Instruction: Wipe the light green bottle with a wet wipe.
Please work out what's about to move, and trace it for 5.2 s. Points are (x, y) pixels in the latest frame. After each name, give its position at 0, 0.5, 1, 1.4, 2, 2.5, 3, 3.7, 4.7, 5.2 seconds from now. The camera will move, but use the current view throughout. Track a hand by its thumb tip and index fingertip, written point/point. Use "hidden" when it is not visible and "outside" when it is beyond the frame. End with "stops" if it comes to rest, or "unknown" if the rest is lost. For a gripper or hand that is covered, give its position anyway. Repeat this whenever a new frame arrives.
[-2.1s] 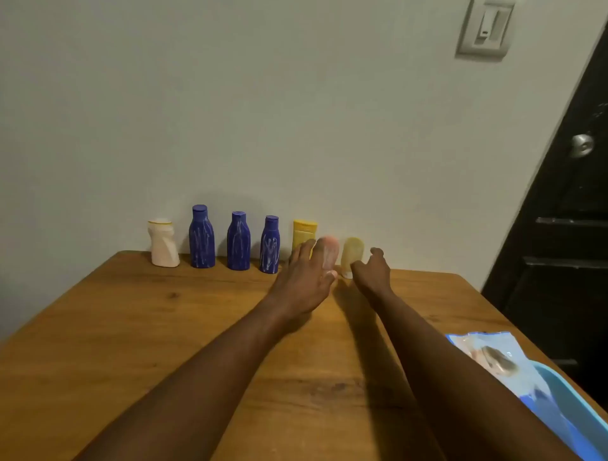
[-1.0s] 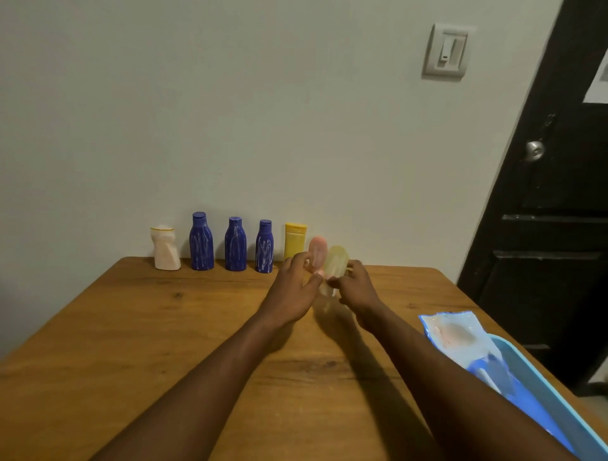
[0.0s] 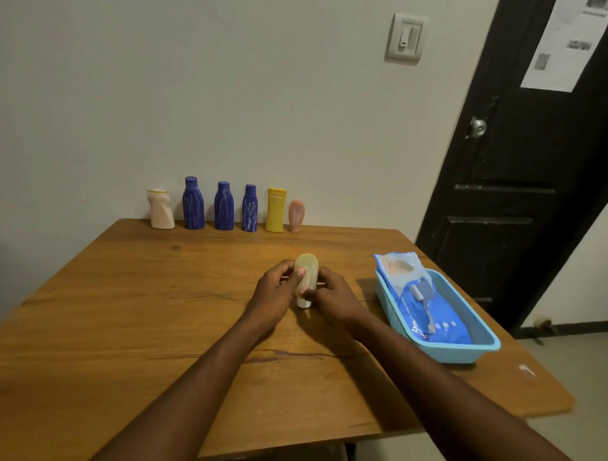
light green bottle with white cap: (306, 278) (322, 276) (363, 281) (386, 289) (405, 306) (402, 294) (319, 261) (274, 273) stops
white wet wipe: hidden hidden hidden hidden (428, 308) (446, 273) (349, 252) (279, 262) (286, 265) (281, 270)
left hand: (300, 267)/(306, 261) (315, 264)/(322, 266) (357, 264)/(364, 272) (383, 272)/(385, 282) (407, 284)/(409, 295) (398, 276)/(400, 288) (314, 243)/(320, 250) (271, 260)/(278, 266) (272, 256)/(275, 257) (273, 258)/(276, 257)
right hand: (305, 290)/(304, 270) (387, 267)/(379, 262) (426, 308)/(423, 312) (420, 313)/(418, 316) (431, 287)/(422, 289) (457, 259)/(450, 250) (349, 255)/(350, 246) (280, 268)/(277, 262) (290, 268)/(284, 254) (286, 274)/(278, 263)

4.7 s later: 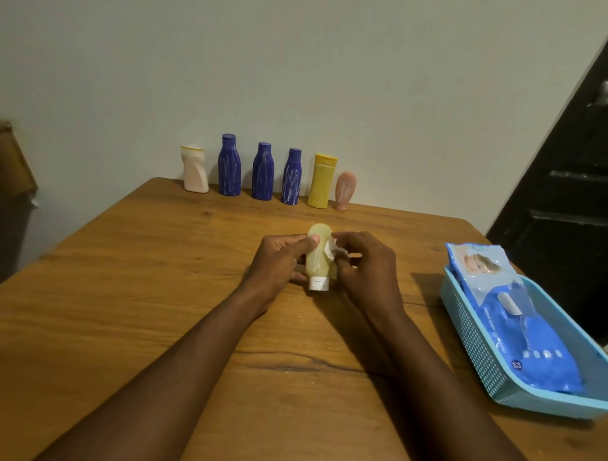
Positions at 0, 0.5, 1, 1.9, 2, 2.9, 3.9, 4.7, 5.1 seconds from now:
light green bottle with white cap: (319, 257) (320, 258) (322, 264) (334, 261) (334, 260) (331, 259) (326, 261) (320, 259) (326, 256)
white wet wipe: (332, 250) (326, 256) (329, 257) (353, 243) (353, 242) (349, 245) (334, 255) (323, 248) (322, 250)
left hand: (315, 237)/(318, 237) (317, 238)/(319, 238) (318, 244)/(322, 245) (352, 266)/(346, 235) (353, 271)/(349, 235) (343, 272)/(339, 239) (338, 271)/(337, 239) (333, 268)/(334, 240) (332, 270)/(334, 232)
right hand: (336, 254)/(331, 236) (332, 261)/(323, 246) (338, 261)/(329, 248) (357, 245)/(352, 232) (358, 244)/(353, 230) (353, 252)/(346, 237) (339, 259)/(329, 246) (331, 260)/(317, 246) (334, 257)/(321, 241)

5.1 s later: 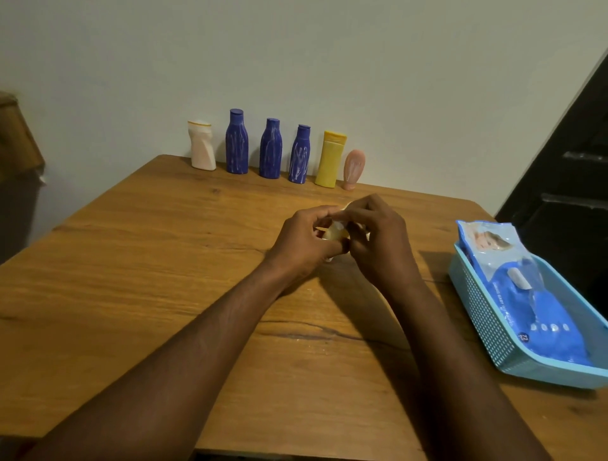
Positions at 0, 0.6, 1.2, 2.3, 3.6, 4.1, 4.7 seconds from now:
light green bottle with white cap: (336, 231) (333, 222) (338, 217) (341, 218) (323, 219) (324, 219) (343, 238)
white wet wipe: (333, 224) (332, 226) (344, 215) (356, 224) (334, 229) (333, 234) (364, 210)
left hand: (342, 244)/(344, 207) (345, 240)/(337, 201) (352, 236)/(345, 203) (338, 213)/(336, 196) (325, 210)/(335, 210) (328, 207)/(338, 213) (345, 220)/(358, 225)
right hand: (345, 230)/(332, 215) (338, 238)/(326, 220) (348, 228)/(340, 211) (367, 211)/(366, 201) (340, 238)/(329, 222) (335, 239)/(323, 226) (368, 211)/(363, 197)

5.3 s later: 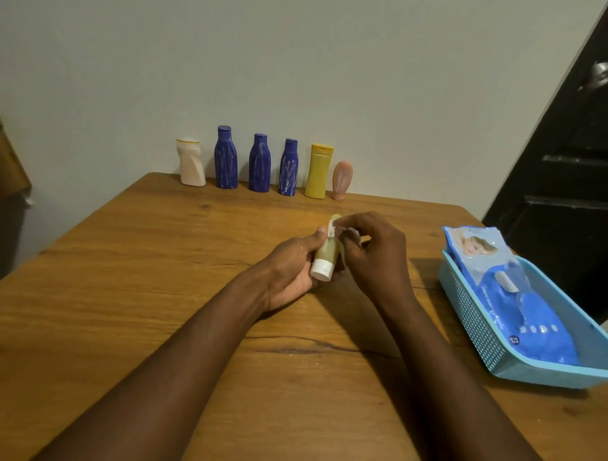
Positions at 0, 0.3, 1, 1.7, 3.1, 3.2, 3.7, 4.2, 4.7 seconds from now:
light green bottle with white cap: (328, 249) (317, 242) (312, 236) (310, 231) (319, 243) (324, 245) (325, 246) (317, 238) (328, 240)
white wet wipe: (336, 233) (323, 243) (320, 249) (312, 252) (331, 238) (339, 234) (337, 236) (328, 237) (347, 219)
left hand: (323, 231)/(339, 236) (310, 225)/(325, 233) (306, 222)/(316, 223) (301, 220)/(310, 222) (317, 225)/(328, 224) (324, 226)/(336, 223) (324, 224)/(334, 220) (309, 222)/(319, 217) (312, 226)/(327, 224)
right hand: (342, 234)/(335, 222) (328, 245)/(320, 237) (327, 252)/(313, 241) (314, 258)/(302, 245) (337, 243)/(327, 229) (346, 238)/(337, 224) (338, 241)/(328, 226) (334, 243)/(324, 231) (357, 221)/(349, 209)

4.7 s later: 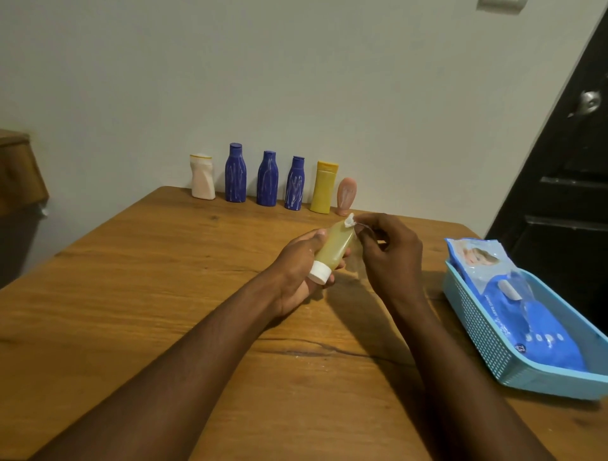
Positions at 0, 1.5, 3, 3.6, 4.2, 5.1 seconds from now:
light green bottle with white cap: (333, 248) (333, 253) (310, 242) (307, 241) (303, 238) (304, 232)
white wet wipe: (352, 226) (347, 238) (324, 260) (327, 271) (319, 276) (322, 266)
left hand: (319, 233)/(332, 232) (336, 230)/(343, 237) (303, 215)/(315, 234) (296, 221)/(301, 222) (288, 216)/(297, 224) (296, 209)/(298, 217)
right hand: (362, 228)/(354, 216) (354, 228)/(349, 216) (331, 253)/(321, 239) (330, 258)/(317, 249) (327, 263)/(316, 257) (333, 246)/(321, 235)

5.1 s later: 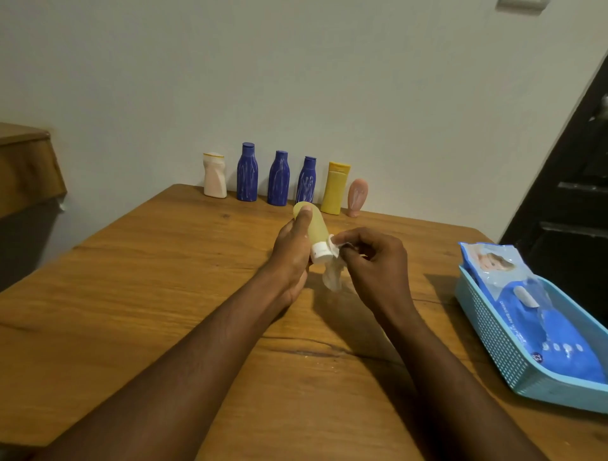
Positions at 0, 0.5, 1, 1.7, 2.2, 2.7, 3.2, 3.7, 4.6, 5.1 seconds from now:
light green bottle with white cap: (315, 232) (320, 236) (307, 234) (312, 234) (322, 240) (323, 240) (338, 251) (345, 255) (325, 243) (346, 247)
white wet wipe: (333, 266) (343, 276) (325, 266) (333, 276) (334, 259) (339, 274) (355, 231) (362, 229) (339, 265) (363, 227)
left hand: (308, 209)/(309, 217) (311, 216)/(309, 221) (300, 224)/(295, 233) (302, 224)/(297, 231) (316, 226)/(311, 228) (317, 222)/(306, 223) (340, 232)/(343, 229) (348, 235)/(350, 233) (326, 222)/(323, 218) (352, 237)/(354, 222)
right hand: (344, 247)/(333, 235) (347, 253)/(334, 245) (330, 251)/(331, 239) (338, 254)/(334, 249) (340, 249)/(335, 250) (346, 251)/(335, 246) (358, 232)/(356, 225) (370, 233)/(363, 220) (341, 252)/(332, 240) (372, 235)/(360, 219)

